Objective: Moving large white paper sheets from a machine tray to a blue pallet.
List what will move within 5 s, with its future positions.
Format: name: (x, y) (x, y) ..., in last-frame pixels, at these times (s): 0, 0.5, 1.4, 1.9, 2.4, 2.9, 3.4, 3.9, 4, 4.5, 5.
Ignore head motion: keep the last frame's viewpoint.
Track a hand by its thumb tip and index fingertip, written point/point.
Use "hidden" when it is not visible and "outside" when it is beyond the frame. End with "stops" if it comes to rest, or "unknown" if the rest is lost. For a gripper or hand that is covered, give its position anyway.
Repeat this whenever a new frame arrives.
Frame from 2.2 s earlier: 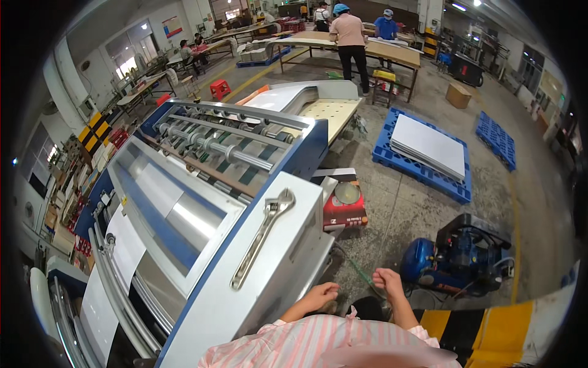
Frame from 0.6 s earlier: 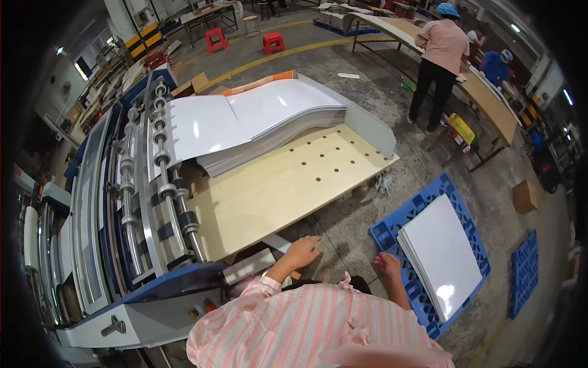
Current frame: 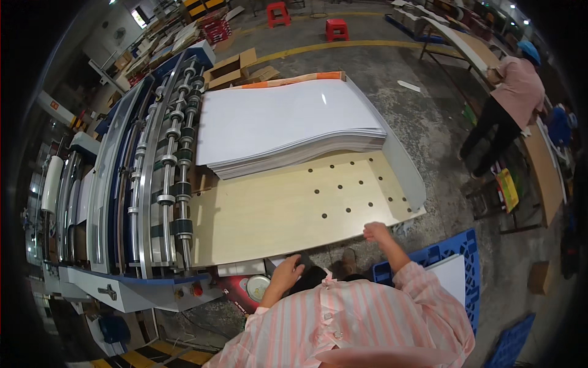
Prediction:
stack of white paper sheets: (287, 120) (287, 120) (291, 119) (287, 117) (289, 115) (289, 105) (293, 117) (321, 209) (324, 227) (321, 239) (307, 239)
left hand: (303, 266)/(300, 257) (267, 188)/(270, 183) (314, 14)/(310, 14) (317, 71)/(322, 71) (325, 111)/(332, 115) (279, 138)/(284, 137) (272, 151)/(271, 152) (299, 263)/(300, 260) (308, 284)/(310, 280) (305, 300)/(308, 298) (313, 298)/(314, 295)
right hand: (367, 226)/(366, 228) (356, 159)/(354, 160) (364, 136)/(361, 141) (373, 134)/(364, 136) (369, 127)/(358, 133) (363, 106)/(358, 112) (357, 131)/(357, 133) (394, 241)/(389, 240) (397, 263)/(392, 261) (400, 269)/(400, 271) (425, 227)/(426, 229)

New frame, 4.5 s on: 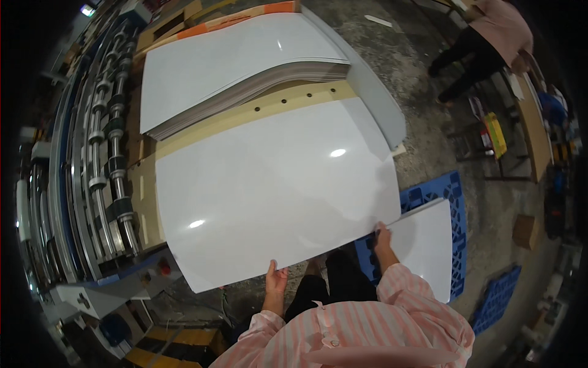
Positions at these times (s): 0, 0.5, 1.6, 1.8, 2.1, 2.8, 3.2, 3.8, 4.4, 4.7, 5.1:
stack of white paper sheets: (280, 189) (264, 189) (292, 205) (338, 258) (380, 303) (431, 306) (417, 268) (444, 221) stops
left hand: (272, 262)/(275, 259) (281, 259)/(282, 255) (168, 253)/(172, 251) (163, 277)/(166, 275) (175, 266)/(163, 252) (421, 206)/(414, 205) (396, 216)/(391, 206) (374, 251)/(371, 243) (298, 245)/(300, 244) (246, 185)/(250, 185) (188, 122)/(192, 129)
right hand: (381, 219)/(382, 221) (410, 171)/(410, 172) (405, 183)/(402, 190) (426, 240)/(420, 244) (434, 303)/(426, 304) (433, 360)/(429, 358) (398, 319)/(402, 326) (395, 294)/(397, 294) (361, 258)/(361, 262) (334, 186)/(332, 183) (336, 82)/(339, 91)

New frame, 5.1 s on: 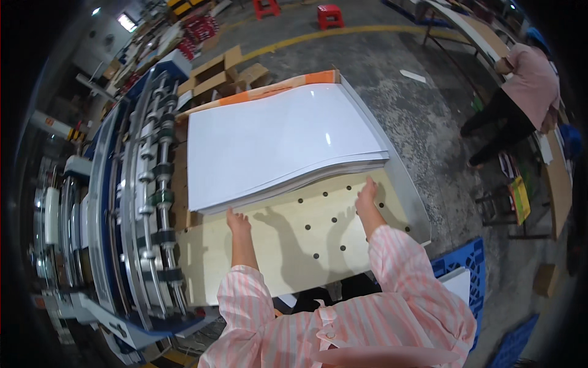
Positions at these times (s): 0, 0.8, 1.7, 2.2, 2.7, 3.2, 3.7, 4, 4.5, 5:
stack of white paper sheets: (280, 143) (270, 150) (269, 145) (273, 147) (264, 142) (264, 144) (282, 166) (294, 242) (312, 275) (299, 272)
left hand: (222, 215)/(225, 218) (237, 241)/(233, 246) (259, 238)/(257, 236) (272, 230)/(272, 229) (311, 192)/(318, 191) (237, 189)/(242, 188) (249, 218)/(249, 217) (272, 295)/(271, 290) (299, 330)/(301, 326) (298, 328)/(300, 325)
right hand: (356, 179)/(359, 184) (357, 161)/(359, 163) (367, 153)/(354, 155) (374, 159)/(353, 159) (362, 142)/(351, 145) (343, 146)/(343, 147) (359, 182)/(361, 180) (384, 269)/(382, 263) (397, 299)/(394, 297) (417, 242)/(414, 241)

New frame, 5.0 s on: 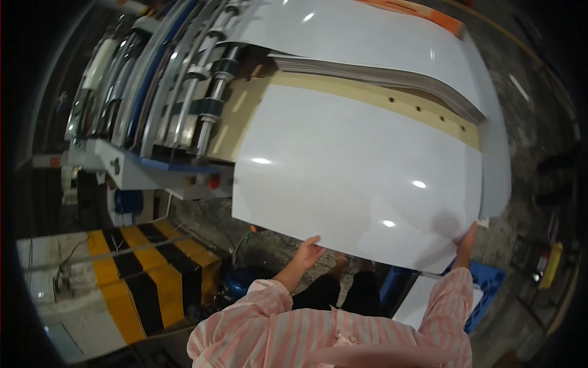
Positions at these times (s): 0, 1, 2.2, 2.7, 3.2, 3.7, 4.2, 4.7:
stack of white paper sheets: (358, 175) (366, 266) (407, 349) (422, 326) (423, 325) (467, 300) stops
left hand: (319, 237)/(321, 235) (202, 195)/(209, 195) (454, 273)/(448, 265) (439, 266)/(438, 252) (417, 265)/(412, 263) (413, 272)/(405, 266) (355, 289)/(349, 287) (328, 220)/(331, 223)
right hand: (478, 227)/(473, 225) (450, 315)/(442, 313) outside (368, 361)/(361, 367) (360, 351)/(357, 344) (366, 347)/(360, 340) (385, 330)/(380, 331) (402, 251)/(401, 252)

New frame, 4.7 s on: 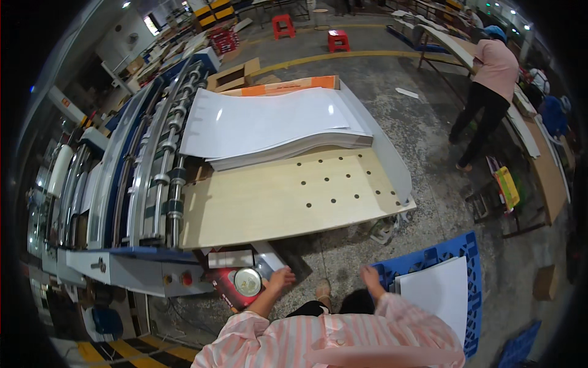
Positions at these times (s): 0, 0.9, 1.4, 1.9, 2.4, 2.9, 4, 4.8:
stack of white paper sheets: (285, 121) (267, 121) (271, 125) (265, 138) (268, 137) (274, 118) (286, 224) (293, 237)
left hand: (278, 274)/(282, 277) (212, 175)/(216, 181) (216, 167)/(220, 170) (246, 200)/(237, 206) (249, 197)/(240, 198) (268, 146)/(275, 145) (298, 276)/(302, 274) (317, 291)/(320, 289)
right hand: (352, 270)/(352, 272) (329, 138)/(341, 137) (347, 143)/(352, 149) (346, 145)/(348, 145) (354, 135)/(353, 139) (340, 120)/(339, 123) (382, 253)/(378, 251) (404, 209)/(398, 212)

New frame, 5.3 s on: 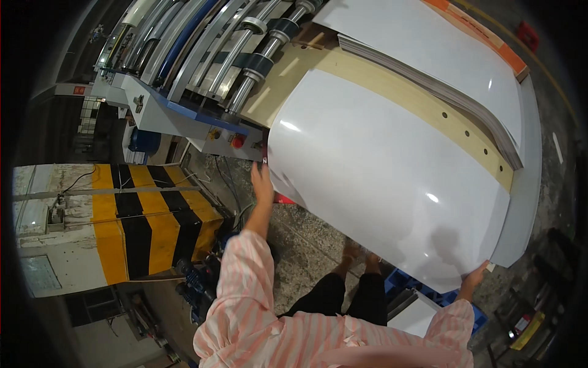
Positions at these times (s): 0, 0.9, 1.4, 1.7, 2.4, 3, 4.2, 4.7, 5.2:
stack of white paper sheets: (386, 179) (379, 257) (341, 341) outside (390, 360) (396, 350) (406, 343) (415, 337) (415, 337)
left hand: (264, 170)/(255, 164) (234, 166)/(243, 166) (277, 159)/(286, 156) (396, 257)/(396, 242) (448, 309)/(443, 297) (434, 293)/(440, 280) (364, 322)/(364, 319) (329, 284)/(327, 284) (337, 214)/(341, 209)
right hand: (487, 259)/(477, 263) (455, 321)/(446, 320) outside outside outside (332, 363)/(327, 365) (415, 359)/(417, 366) (341, 340)/(349, 340) (387, 302)/(386, 302)

